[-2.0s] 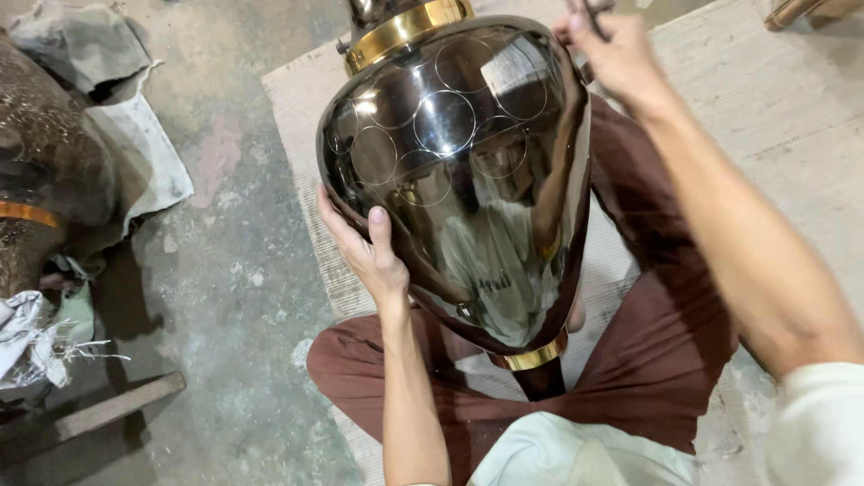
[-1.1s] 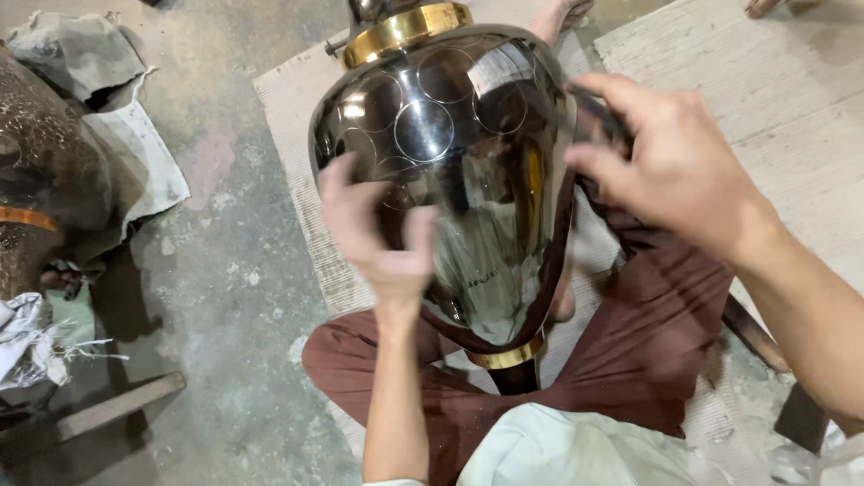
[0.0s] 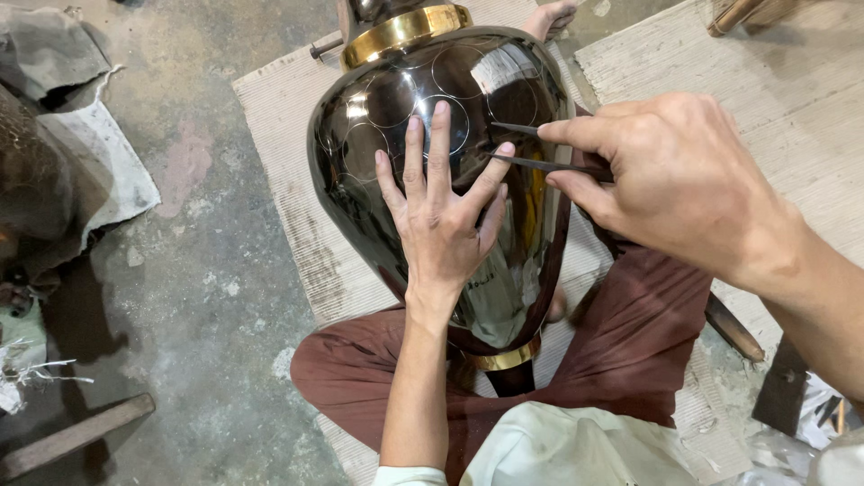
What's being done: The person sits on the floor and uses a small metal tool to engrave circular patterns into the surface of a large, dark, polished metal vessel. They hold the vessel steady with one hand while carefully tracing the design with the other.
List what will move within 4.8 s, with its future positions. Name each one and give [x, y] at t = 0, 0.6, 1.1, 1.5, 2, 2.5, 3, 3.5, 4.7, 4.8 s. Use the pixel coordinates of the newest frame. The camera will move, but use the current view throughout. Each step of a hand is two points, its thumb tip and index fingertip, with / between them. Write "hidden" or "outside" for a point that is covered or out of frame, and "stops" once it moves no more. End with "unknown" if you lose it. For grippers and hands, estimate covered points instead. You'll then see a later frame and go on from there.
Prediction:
metal divider compass: [556, 151] [552, 153] [511, 145] [505, 146] [515, 148] [500, 143] [498, 125] [509, 145] [504, 146] [487, 142]
left hand: [502, 190]/[512, 147] [502, 190]/[512, 149] [501, 187]/[506, 159] [502, 187]/[506, 159] [502, 187]/[509, 155] [493, 191]/[491, 166] [431, 136]/[374, 66] [430, 138]/[380, 65] [452, 109]/[422, 33] [451, 105]/[426, 35]
right hand: [557, 176]/[552, 131] [552, 179]/[559, 133] [558, 138]/[519, 130] [563, 149]/[536, 138] [551, 153]/[528, 139] [553, 161]/[526, 139] [553, 111]/[522, 84] [536, 154]/[572, 149] [527, 151]/[522, 140] [531, 167]/[526, 148]

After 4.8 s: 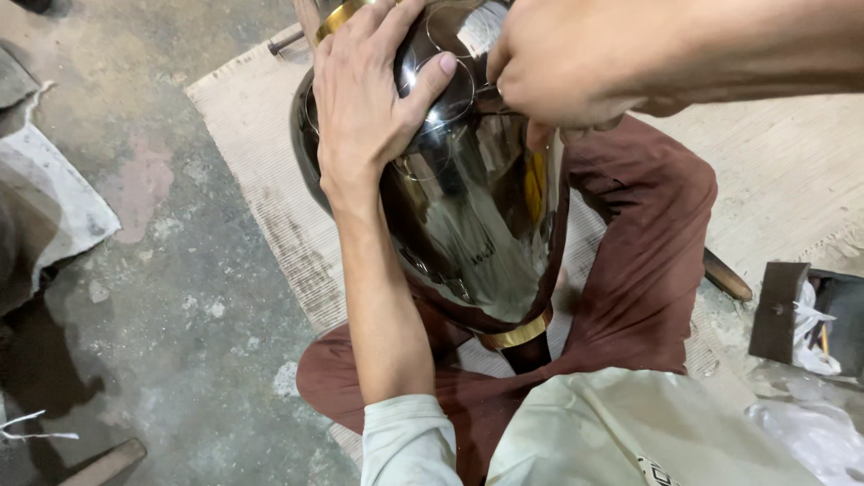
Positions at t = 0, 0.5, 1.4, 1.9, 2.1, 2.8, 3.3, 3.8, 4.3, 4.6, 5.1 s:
large dark polished metal vase with brass bands: [443, 151] [448, 154] [449, 154] [448, 153] [449, 152] [464, 140] stops
metal divider compass: [497, 97] [522, 104] [563, 27] [574, 36] [611, 31] [595, 77] [594, 78] [533, 77] [518, 74] [528, 77] [537, 79]
left hand: [456, 62]/outside [430, 83]/outside [339, 181]/[285, 149] [310, 199]/[323, 167] [350, 187]/[296, 160] [523, 110]/[419, 29] stops
right hand: [549, 115]/[537, 99] [606, 114]/[571, 90] [556, 39]/[551, 40] [565, 50]/[568, 50] [597, 70]/[591, 62] [594, 110]/[592, 59] [592, 103]/[583, 58] [610, 62]/[553, 62] [591, 64]/[548, 66] [611, 63]/[547, 63] [619, 74]/[553, 65]

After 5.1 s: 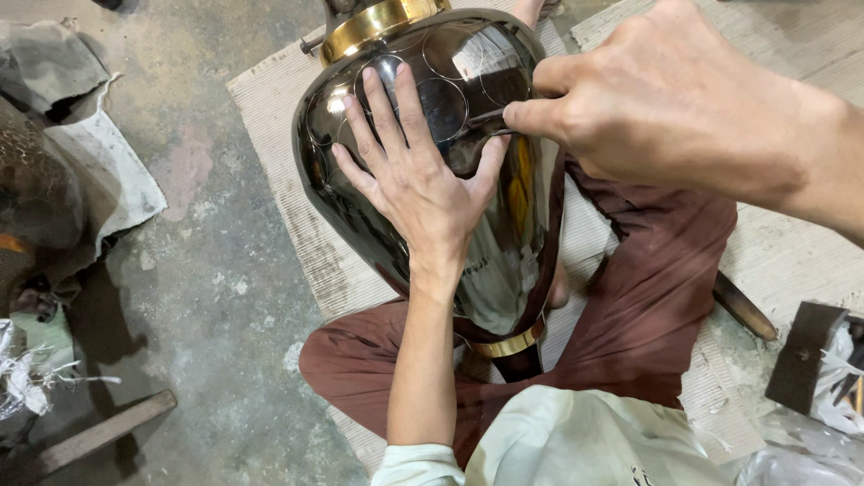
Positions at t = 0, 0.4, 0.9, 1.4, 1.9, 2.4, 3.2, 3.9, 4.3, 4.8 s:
metal divider compass: [502, 121] [498, 116] [516, 99] [531, 146] [526, 112] [474, 116] [515, 122] [577, 74] [577, 104] [604, 57]
left hand: [502, 141]/[396, 67] [481, 138]/[381, 54] [449, 155]/[386, 60] [485, 149]/[427, 67] [518, 136]/[505, 112] [433, 81]/[388, 28] [419, 87]/[372, 34] [349, 175]/[282, 135] [327, 177]/[276, 125] [299, 184]/[295, 132]
right hand: [584, 122]/[519, 109] [551, 109]/[506, 101] [575, 87]/[519, 63] [528, 130]/[557, 162] [539, 113]/[529, 95] [499, 131]/[478, 103] [584, 123]/[533, 123] [559, 64]/[555, 68] [564, 102]/[573, 132] [585, 55]/[567, 85]

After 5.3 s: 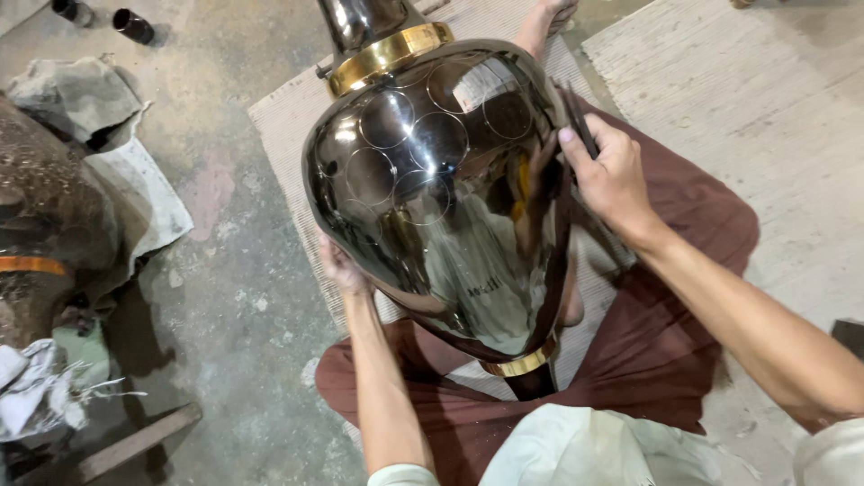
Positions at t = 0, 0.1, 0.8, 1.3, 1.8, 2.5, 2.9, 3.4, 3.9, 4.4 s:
metal divider compass: [578, 121] [582, 131] [560, 164] [553, 158] [559, 158] [489, 148] [491, 146] [520, 156] [571, 182] [521, 149]
left hand: [313, 212]/[330, 183] [318, 218]/[317, 182] [510, 169]/[402, 97] [508, 168]/[401, 97] [510, 166]/[400, 98] [494, 166]/[406, 99] [490, 172]/[401, 92] [491, 192]/[415, 97] [529, 187]/[508, 139] [483, 174]/[442, 97]
right hand: [554, 122]/[560, 145] [561, 144]/[562, 154] [564, 193]/[554, 149] [554, 188]/[555, 137] [562, 179]/[558, 132] [544, 153]/[520, 135] [568, 107]/[497, 111] [566, 175]/[546, 137] [524, 158]/[551, 194] [523, 132]/[516, 128]

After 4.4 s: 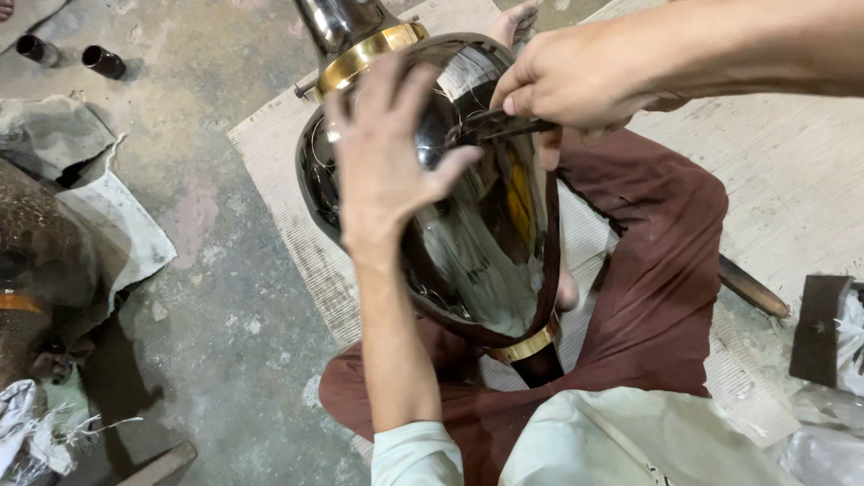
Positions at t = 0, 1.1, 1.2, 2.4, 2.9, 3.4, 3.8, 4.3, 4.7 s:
metal divider compass: [510, 126] [497, 124] [500, 122] [525, 43] [546, 126] [542, 128] [543, 127] [544, 129] [502, 127]
left hand: [479, 149]/[434, 80] [430, 148]/[400, 59] [425, 140]/[394, 65] [301, 208]/[319, 184] [499, 161]/[407, 91] [501, 151]/[398, 86] stops
right hand: [512, 107]/[502, 108] [576, 124]/[574, 83] [572, 117]/[552, 96] [527, 57]/[537, 73] [565, 147]/[562, 103] [559, 155]/[543, 109] [554, 153]/[544, 108] [554, 148]/[545, 109] [548, 124]/[518, 111]

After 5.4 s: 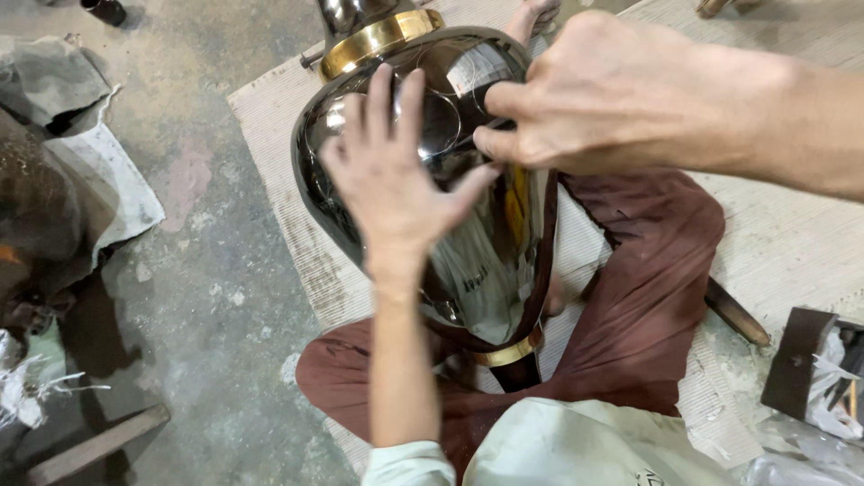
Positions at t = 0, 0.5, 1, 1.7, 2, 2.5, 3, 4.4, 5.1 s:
metal divider compass: [493, 128] [492, 112] [505, 154] [509, 139] [503, 136] [509, 153] [507, 138] [565, 127] [542, 141]
left hand: [490, 164]/[401, 72] [459, 158]/[386, 66] [465, 156]/[389, 65] [502, 152]/[507, 133] [437, 153]/[396, 53] [425, 155]/[400, 56] [413, 153]/[379, 82] [465, 171]/[365, 109] [492, 152]/[389, 82]
right hand: [537, 128]/[486, 119] [576, 94]/[495, 83] [512, 161]/[532, 169] [507, 142]/[506, 124] [518, 121]/[503, 109] [561, 175]/[497, 162] [592, 124]/[511, 124] [568, 159]/[568, 101] [545, 169]/[536, 123]

